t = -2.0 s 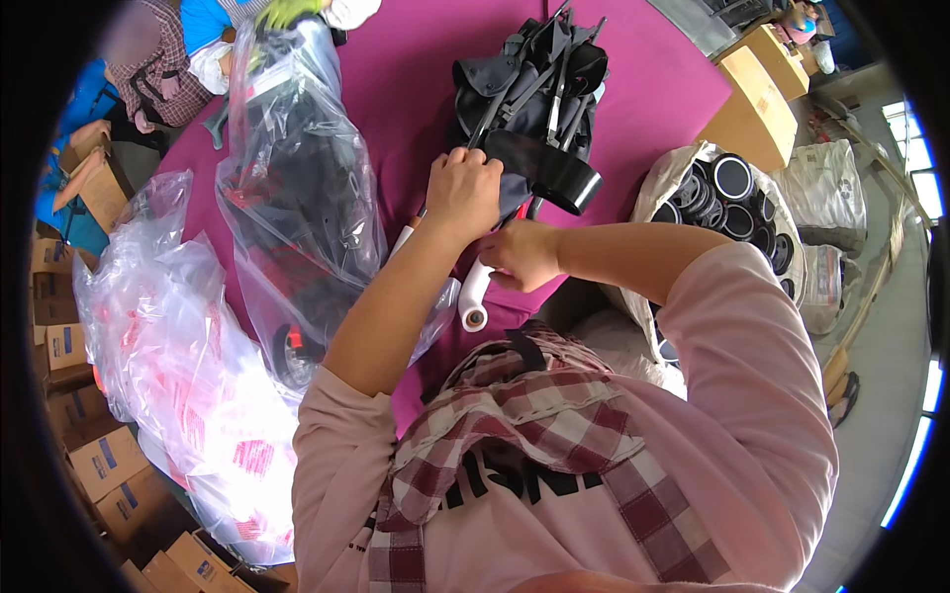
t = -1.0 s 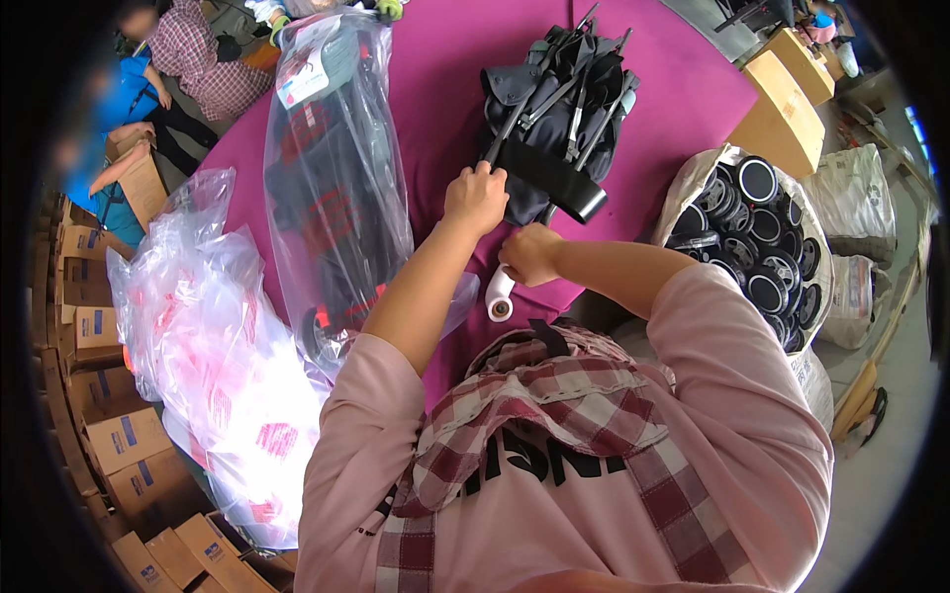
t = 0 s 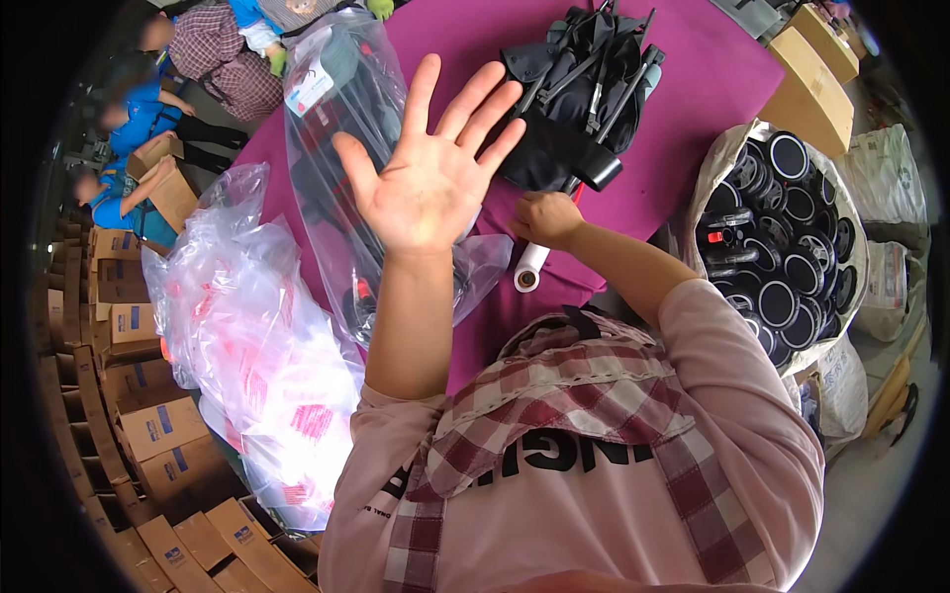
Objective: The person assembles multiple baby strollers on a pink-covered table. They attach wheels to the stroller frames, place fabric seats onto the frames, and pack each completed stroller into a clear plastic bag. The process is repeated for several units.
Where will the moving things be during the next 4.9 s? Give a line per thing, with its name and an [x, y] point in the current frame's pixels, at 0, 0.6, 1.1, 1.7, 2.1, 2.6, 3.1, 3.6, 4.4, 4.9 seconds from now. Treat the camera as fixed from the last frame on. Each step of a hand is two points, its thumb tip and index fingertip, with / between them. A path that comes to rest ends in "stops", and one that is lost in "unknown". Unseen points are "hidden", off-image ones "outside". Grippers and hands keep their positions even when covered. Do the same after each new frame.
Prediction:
black folded stroller frame: [573, 116] [574, 97] [562, 100] [522, 109] [475, 108] [468, 127] [413, 197] [428, 206] [429, 194] [429, 194]
gray-green fabric canopy with tag: hidden hidden hidden hidden hidden hidden hidden [410, 585] outside [391, 590]
left hand: [333, 134]/[435, 60] [508, 279]/[495, 272] [463, 276]/[474, 273] [436, 258]/[424, 262] [452, 288]/[443, 283] [467, 328]/[461, 322] [484, 366]/[481, 361] [517, 456]/[507, 457] [434, 520]/[440, 531] [438, 534]/[438, 532]
right hand: [510, 225]/[528, 217] [658, 64]/[655, 69] [632, 55]/[640, 59] [642, 108]/[646, 126] [560, 149]/[567, 165] [641, 226]/[654, 235] [546, 336]/[550, 331] [532, 333]/[547, 315] [558, 387]/[564, 373] [564, 398]/[567, 388]

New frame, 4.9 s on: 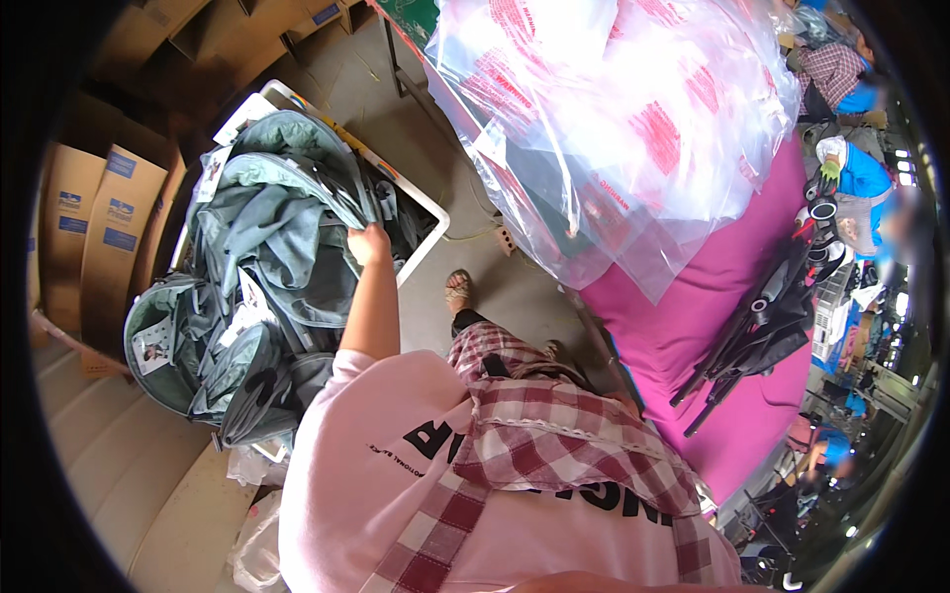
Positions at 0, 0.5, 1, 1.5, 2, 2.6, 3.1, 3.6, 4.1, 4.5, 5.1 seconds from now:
gray-green fabric canopy with tag: [297, 160] [789, 391] [816, 461] [813, 399] [768, 347] [824, 381] [820, 350] [810, 298] [819, 271] stops
left hand: [369, 222]/[366, 218] [660, 369]/[670, 332] [732, 438]/[756, 431] [749, 300]/[731, 271] [716, 292]/[690, 269] [800, 322]/[797, 288] [800, 302]/[813, 278] [812, 272]/[815, 256] [804, 248]/[804, 236] [742, 322]/[744, 319] [706, 374]/[706, 371]
right hand: [602, 401]/[603, 398] [621, 387]/[620, 381] [811, 463]/[813, 451] [732, 439]/[746, 423] [732, 405]/[718, 403] [787, 431]/[791, 453] [796, 383]/[800, 381] [806, 318]/[809, 310] [818, 315]/[820, 313] [707, 397]/[692, 396] [687, 476]/[695, 481]

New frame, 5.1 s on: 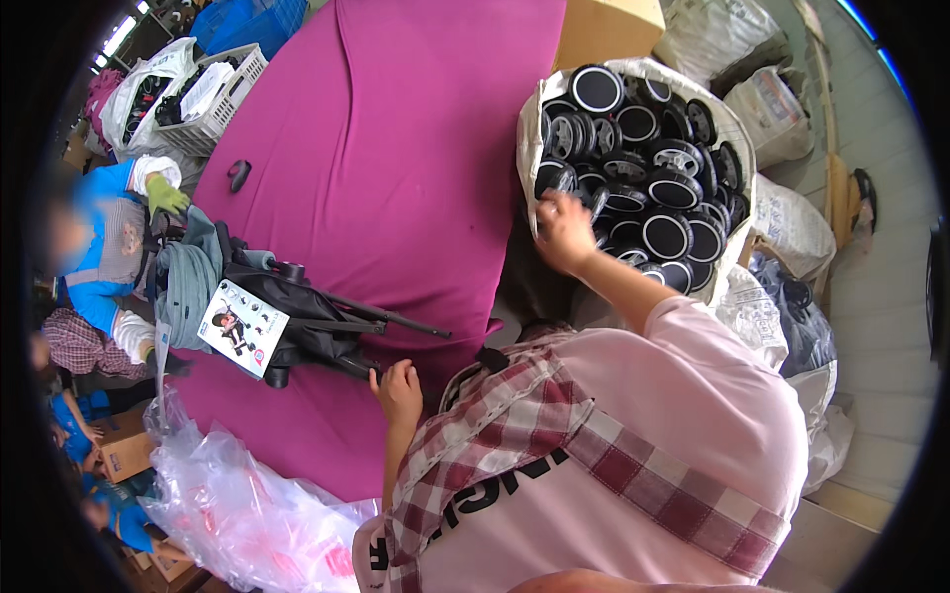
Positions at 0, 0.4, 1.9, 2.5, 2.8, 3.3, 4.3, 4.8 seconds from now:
black folded stroller frame: [282, 319] [302, 330] [277, 338] [279, 322] [272, 337] stops
black double wheel with red tab: hidden hidden [439, 326] [423, 328] [412, 341] [395, 352] stops
clear plastic bag: hidden hidden hidden hidden hidden [301, 546] [368, 554] [363, 538]
left hand: [412, 369]/[409, 362] [417, 359]/[403, 353] [405, 419]/[388, 410] [418, 408]/[398, 412] [417, 420]/[395, 425] [314, 491]/[290, 511] [359, 537]/[349, 561] [379, 510]/[371, 511]
right hand: [539, 239]/[537, 211] [586, 170]/[585, 130] [466, 372]/[444, 346] [456, 346]/[427, 300] [429, 350]/[408, 313] [401, 332]/[392, 299] [357, 456]/[356, 454] [338, 463]/[313, 468]

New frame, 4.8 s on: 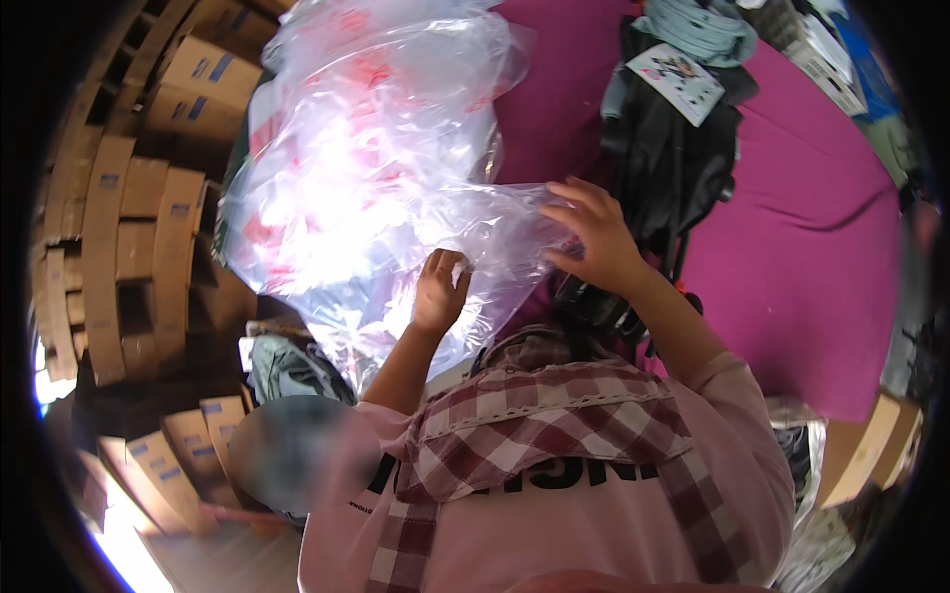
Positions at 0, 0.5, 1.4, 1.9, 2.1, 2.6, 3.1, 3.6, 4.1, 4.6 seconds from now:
clear plastic bag: [430, 259] [406, 347] [370, 435] [433, 397] [359, 434] [285, 420] [326, 439] [329, 437] [380, 418] [554, 429]
left hand: [465, 269]/[462, 260] [319, 379]/[304, 374] [336, 413]/[308, 406] [430, 421]/[430, 415] [347, 450]/[333, 453] [414, 452]/[415, 437] [363, 454]/[352, 428] [348, 494]/[309, 479] [317, 404]/[298, 362] [512, 314]/[507, 257]
right hand: [557, 245]/[551, 211] [462, 306]/[461, 293] [361, 385]/[362, 375] [490, 265]/[502, 262] [329, 312]/[346, 315] [480, 335]/[476, 331] [378, 380]/[363, 361] [419, 451]/[413, 432] [477, 391]/[478, 381] [632, 407]/[633, 397]

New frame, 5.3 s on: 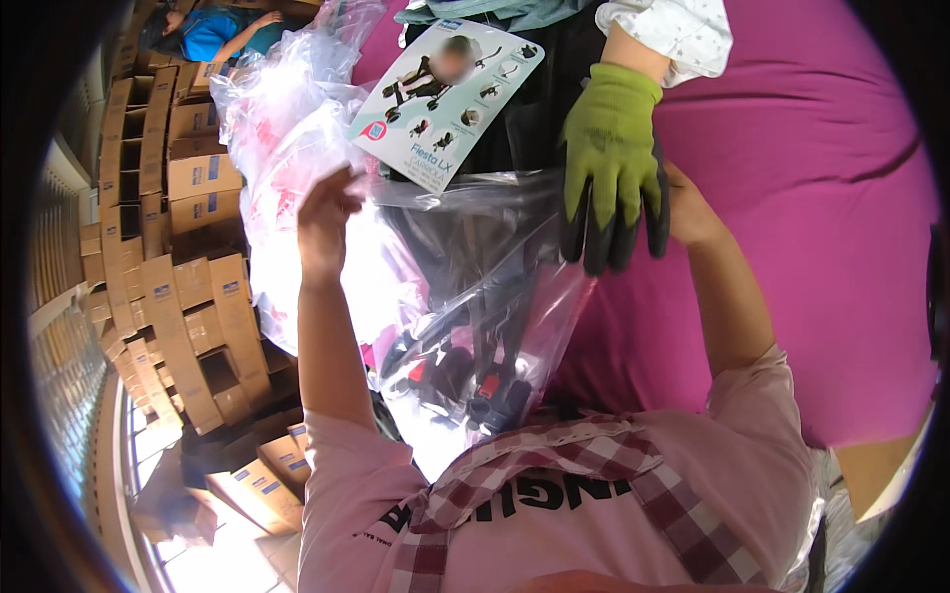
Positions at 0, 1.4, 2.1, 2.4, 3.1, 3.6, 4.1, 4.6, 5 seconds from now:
black folded stroller frame: [490, 193] [490, 193] [490, 193] [400, 235] [337, 277] stops
black double wheel with red tab: [423, 366] [423, 366] [423, 366] [355, 364] [296, 404] stops
black double wheel with red tab: [497, 397] [497, 397] [497, 397] [456, 362] [425, 330] stops
clear plastic bag: [468, 296] [475, 286] [468, 277] [435, 287] [407, 253] stops
left hand: [342, 203]/[348, 169] [355, 353]/[377, 341] [346, 412]/[350, 398] [343, 412]/[341, 396] [248, 487]/[236, 463] [240, 530]/[226, 495] [281, 581]/[267, 585] outside outside
right hand: [629, 183]/[607, 164] [603, 317]/[558, 331] [595, 193]/[608, 186] [526, 319]/[511, 321] [625, 396]/[624, 397] [609, 337]/[611, 337] outside outside [586, 591]/[462, 550]

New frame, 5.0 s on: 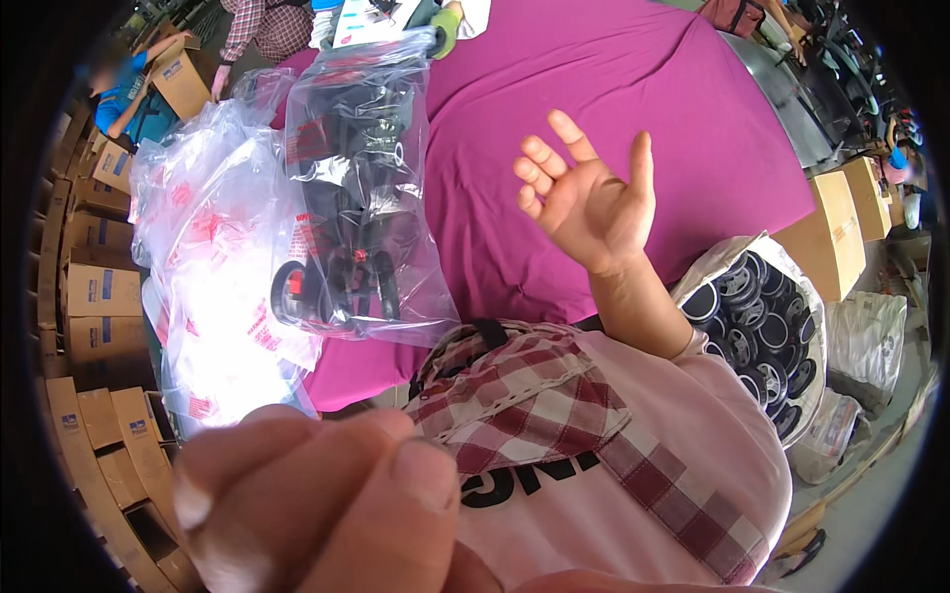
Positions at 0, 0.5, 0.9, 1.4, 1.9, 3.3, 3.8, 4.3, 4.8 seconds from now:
black folded stroller frame: [353, 156] [353, 156] [353, 156] [353, 156] [369, 133] [364, 142] [331, 130] [334, 129] [312, 95]
gray-green fabric canopy with tag: hidden hidden hidden hidden [402, 12] [377, 1] [294, 29] [295, 20] [252, 27]
black double wheel with red tab: [301, 292] [301, 292] [301, 292] [301, 292] [309, 314] [359, 301] [356, 277] [352, 271] [353, 180]
black double wheel with red tab: [365, 285] [365, 285] [365, 285] [365, 285] [392, 282] [425, 275] [403, 248] [404, 229] [390, 136]
clear plastic bag: [359, 200] [359, 200] [359, 200] [359, 200] [375, 154] [371, 156] [343, 148] [342, 141] [325, 106]
left hand: outside [402, 481]/[371, 483] [328, 344]/[299, 330] [334, 351]/[318, 350] [393, 265]/[370, 232] [417, 281]/[404, 249] [408, 256]/[382, 228] [405, 261]/[378, 231] [392, 343]/[372, 321]
right hand: [648, 135]/[556, 117] [687, 187]/[619, 169] [483, 296]/[490, 286] [526, 230]/[523, 233] [565, 322]/[569, 329] [569, 284]/[567, 303] [569, 284]/[567, 303] [569, 285]/[569, 304] [570, 284]/[579, 298]

